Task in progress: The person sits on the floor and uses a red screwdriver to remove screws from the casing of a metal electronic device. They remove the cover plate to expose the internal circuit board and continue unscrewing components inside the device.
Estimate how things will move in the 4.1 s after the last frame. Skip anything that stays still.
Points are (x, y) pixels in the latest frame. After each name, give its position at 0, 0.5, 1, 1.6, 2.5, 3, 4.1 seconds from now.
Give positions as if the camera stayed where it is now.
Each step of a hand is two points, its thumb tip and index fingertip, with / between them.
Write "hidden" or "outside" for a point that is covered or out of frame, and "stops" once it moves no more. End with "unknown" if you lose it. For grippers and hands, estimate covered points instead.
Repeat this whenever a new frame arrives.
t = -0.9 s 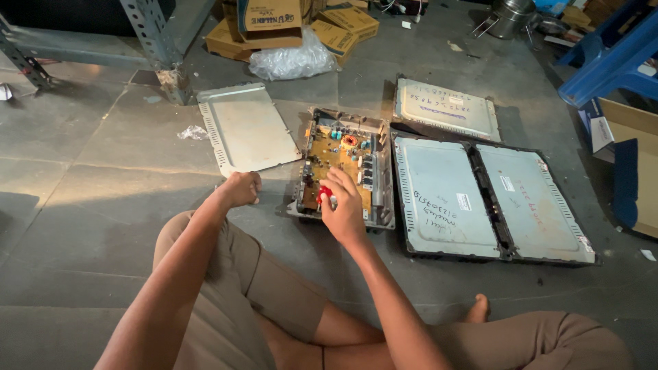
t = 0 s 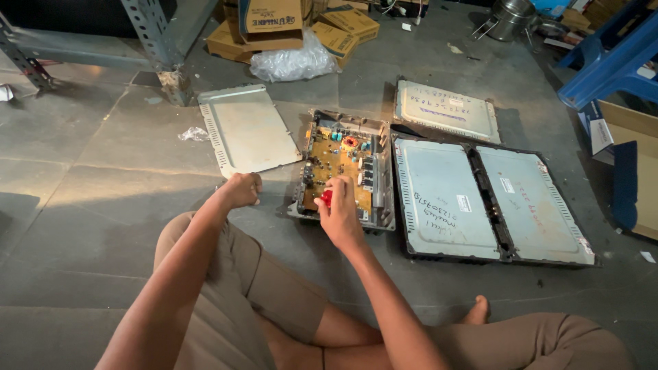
right hand: (318, 199)/(329, 186) (317, 197)/(330, 188) (319, 196)/(333, 184) (320, 192)/(326, 186) (331, 193)/(325, 183) (334, 198)/(322, 189) (335, 203)/(325, 184)

